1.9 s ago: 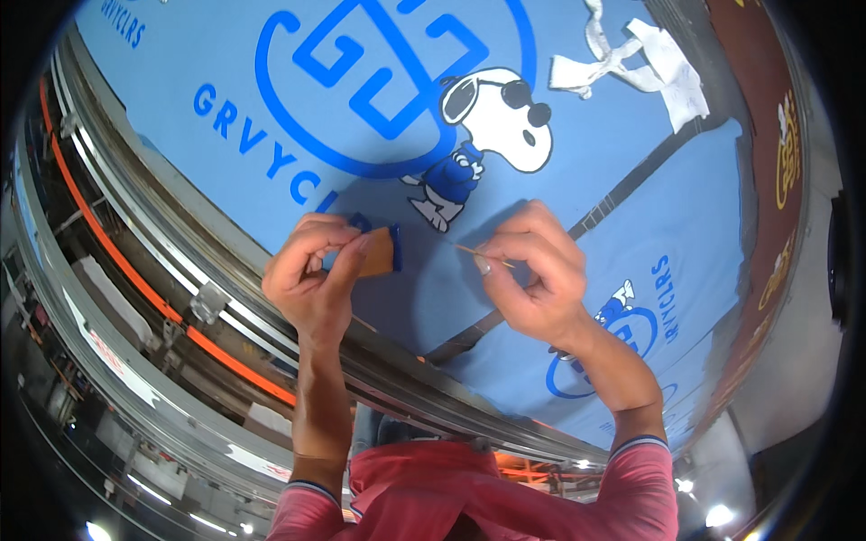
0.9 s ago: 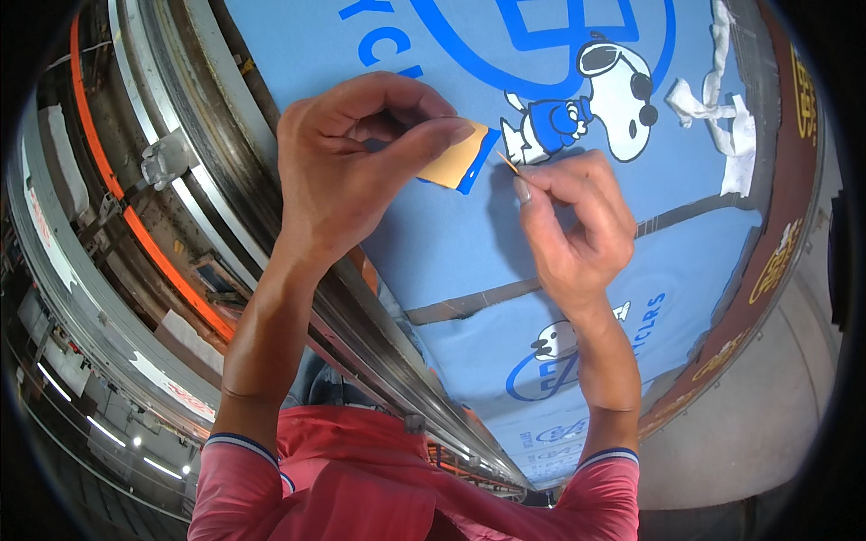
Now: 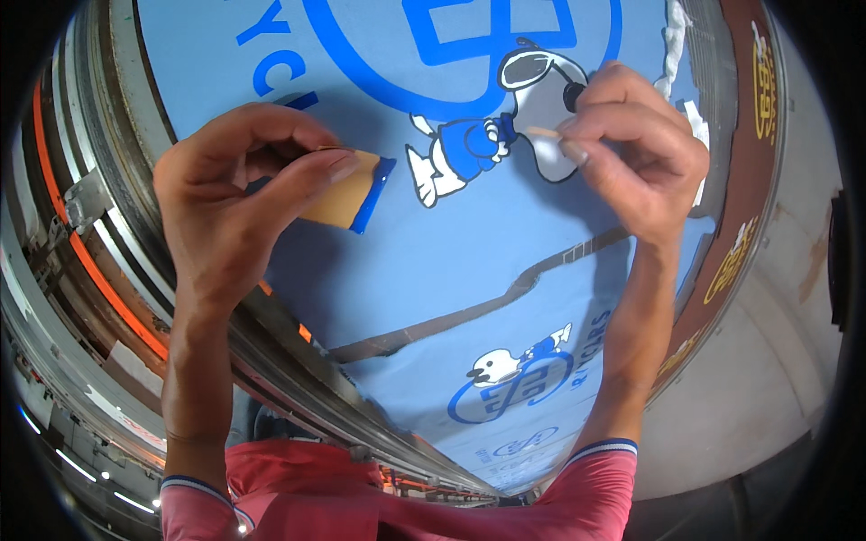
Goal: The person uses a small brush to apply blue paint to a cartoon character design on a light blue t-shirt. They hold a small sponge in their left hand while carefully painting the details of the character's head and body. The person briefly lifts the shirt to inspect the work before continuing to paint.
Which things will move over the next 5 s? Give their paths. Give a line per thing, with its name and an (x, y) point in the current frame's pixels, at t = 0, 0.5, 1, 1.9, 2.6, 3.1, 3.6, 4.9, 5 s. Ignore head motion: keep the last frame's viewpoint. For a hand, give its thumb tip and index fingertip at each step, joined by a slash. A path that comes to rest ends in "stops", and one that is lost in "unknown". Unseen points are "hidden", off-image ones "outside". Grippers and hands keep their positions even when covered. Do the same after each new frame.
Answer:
thin wooden paint stick: (544, 133) (505, 161) (498, 159) (497, 159) (545, 127) (529, 128) (519, 135) stops
left hand: (331, 163)/(325, 141) (325, 161)/(310, 145) (320, 165)/(308, 142) (323, 163)/(307, 149) (316, 166)/(303, 147) (316, 169)/(298, 153) (320, 170)/(305, 154) stops
right hand: (579, 146)/(578, 130) (546, 164)/(540, 157) (545, 165)/(537, 149) (544, 168)/(539, 150) (581, 144)/(579, 125) (577, 142)/(572, 123) (567, 150)/(563, 129) stops

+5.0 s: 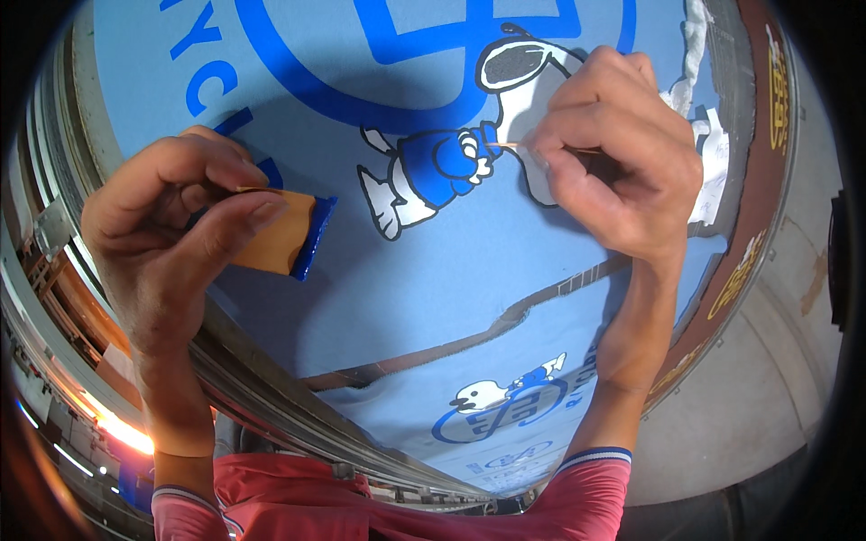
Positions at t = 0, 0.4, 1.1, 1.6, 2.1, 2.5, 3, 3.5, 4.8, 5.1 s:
small yellow card with blue paint on its edge: (281, 234) (283, 236) (282, 237) (281, 236) (311, 224) (312, 224) (314, 225) (298, 227) stops
thin wooden paint stick: (505, 145) (515, 134) (514, 137) (515, 138) (435, 192) (398, 199) (393, 199) (479, 187) (512, 142) (512, 139)
left hand: (263, 208)/(244, 183) (265, 208)/(246, 184) (259, 212)/(245, 184) (262, 209)/(243, 184) (287, 197)/(270, 175) (293, 193)/(277, 180) (297, 196)/(279, 177) (275, 197)/(258, 179) stops
right hand: (570, 164)/(564, 141) (572, 155)/(571, 135) (573, 156)/(568, 137) (574, 159)/(572, 137) (496, 202)/(490, 179) (462, 216)/(449, 190) (457, 215)/(444, 190) (529, 202)/(529, 169) (568, 159)/(563, 132) (568, 157)/(564, 131)

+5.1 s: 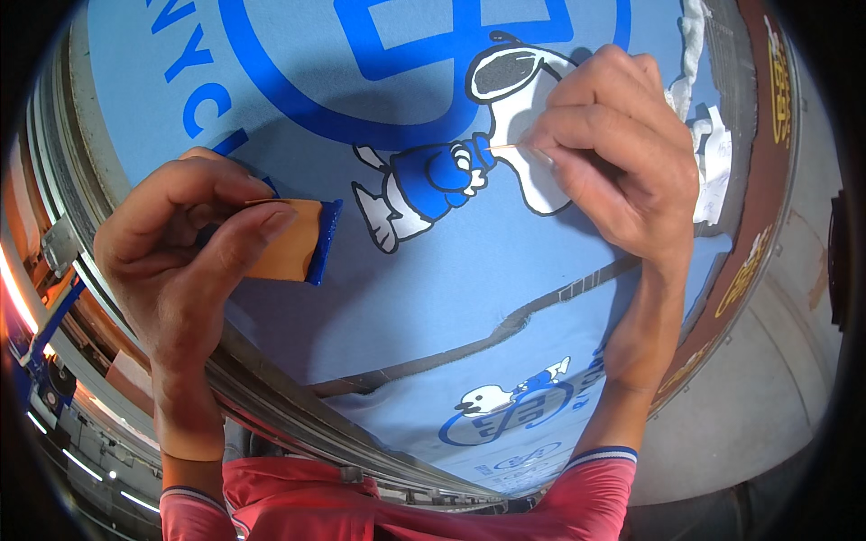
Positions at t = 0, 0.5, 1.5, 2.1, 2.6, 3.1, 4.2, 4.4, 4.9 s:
thin wooden paint stick: (505, 146) (506, 155) (509, 158) (513, 161) (509, 158) (508, 151) (504, 166) (504, 166) (537, 148)
right hand: (562, 162)/(557, 136) (563, 165)/(558, 140) (565, 167)/(561, 143) (566, 169)/(564, 146) (565, 168)/(564, 144) (561, 165)/(557, 141) (567, 175)/(565, 152) (567, 175)/(565, 152) unknown

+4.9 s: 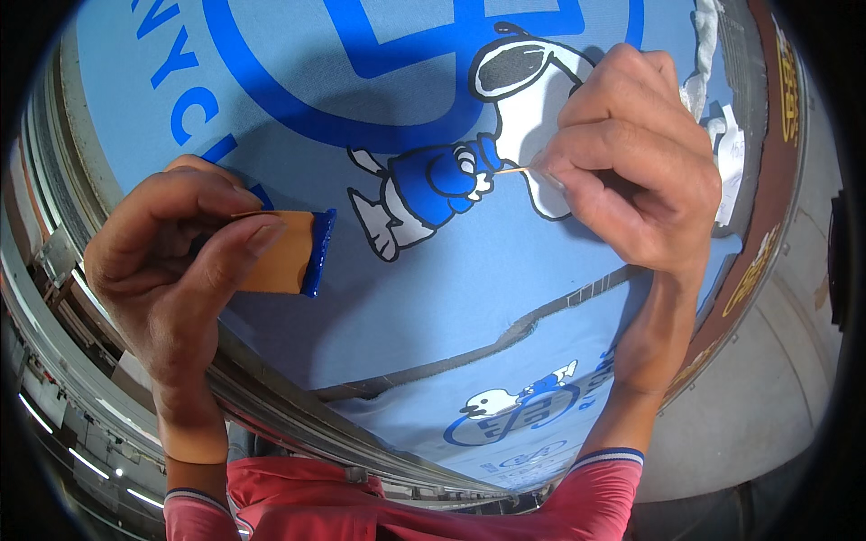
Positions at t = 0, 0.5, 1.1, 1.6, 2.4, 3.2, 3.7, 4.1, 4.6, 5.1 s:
small yellow card with blue paint on its edge: (287, 252) (283, 255) (290, 253) (295, 254) (275, 258) (236, 305) hidden hidden hidden hidden
thin wooden paint stick: (552, 153) (593, 134) (488, 273) (566, 302) (590, 249) hidden hidden hidden hidden hidden
left hand: (262, 238)/(242, 209) (257, 226)/(240, 205) (272, 218)/(260, 202) (274, 217)/(258, 204) (263, 230)/(235, 217) (202, 250)/(204, 239) unknown

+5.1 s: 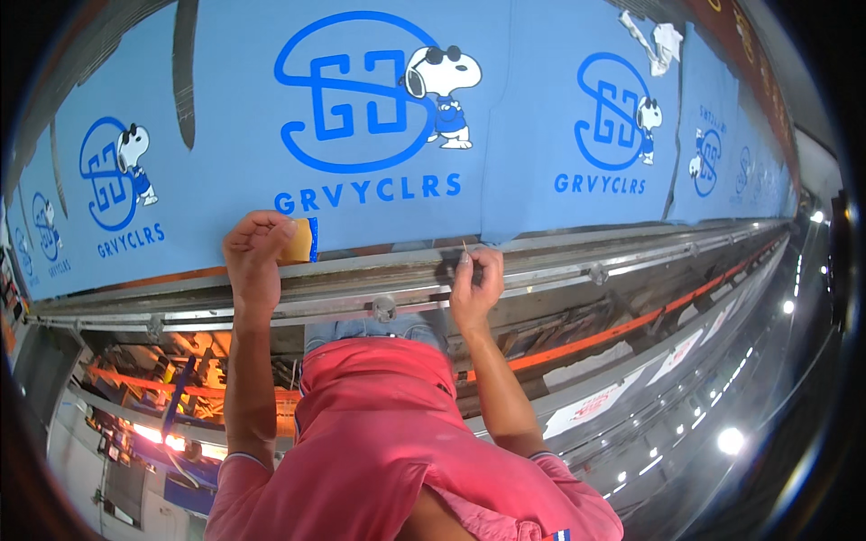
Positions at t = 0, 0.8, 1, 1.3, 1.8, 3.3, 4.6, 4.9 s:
small yellow card with blue paint on its edge: (299, 241) (253, 243) (208, 279) (198, 297) (199, 292) (246, 283) hidden hidden
light blue printed t-shirt panel: (357, 95) (357, 95) (355, 95) (351, 99) (352, 101) (404, 86) hidden (507, 278)
left hand: (289, 226)/(287, 222) (238, 232)/(240, 229) (198, 277)/(207, 277) (186, 293)/(202, 295) (186, 287)/(197, 288) (236, 267)/(236, 265) unknown
right hand: (468, 257)/(471, 256) (459, 262)/(460, 260) (477, 260)/(476, 261) (525, 254)/(523, 253) (515, 259)/(515, 257) (495, 233)/(494, 227) unknown

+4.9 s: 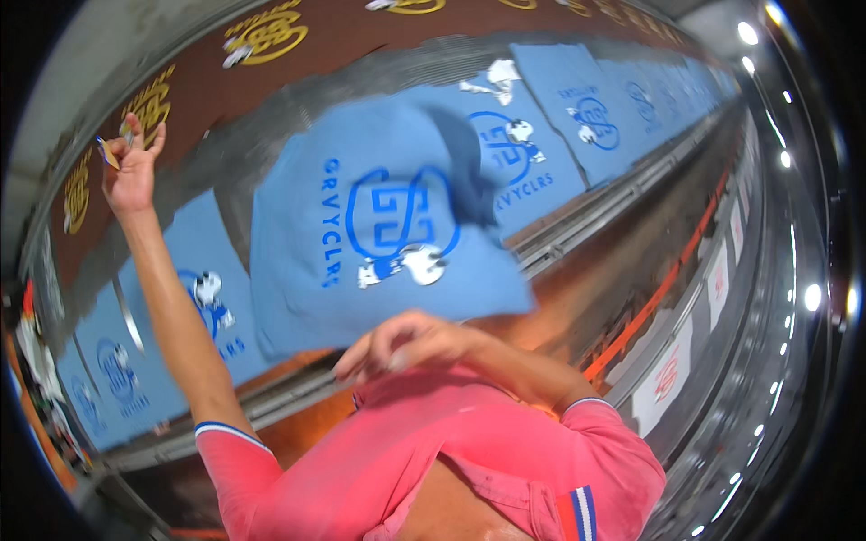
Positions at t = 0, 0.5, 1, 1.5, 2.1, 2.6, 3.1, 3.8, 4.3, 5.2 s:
small yellow card with blue paint on its edge: (108, 153) (314, 377) (334, 337) (79, 239) (185, 221) (307, 277) (198, 119) (259, 324) (313, 329) (295, 369)
light blue printed t-shirt panel: (399, 216) (378, 258) (374, 259) (250, 83) (317, 159) (346, 155) (330, 94) (302, 185) (330, 219) (308, 240)
left hand: (103, 155)/(106, 155) (302, 374)/(309, 376) (325, 333)/(325, 335) (68, 236)/(79, 236) (177, 217)/(186, 218) (295, 268)/(297, 276) (191, 128)/(196, 126) (237, 321)/(246, 321) (298, 328)/(301, 327) (288, 371)/(289, 366)
right hand: (397, 357)/(394, 362) (474, 199)/(472, 197) (478, 187)/(471, 186) outside (459, 232)/(449, 225) (451, 194)/(447, 192) (450, 47)/(441, 42) (485, 214)/(478, 208) (478, 245)/(478, 244) (504, 76)/(502, 74)

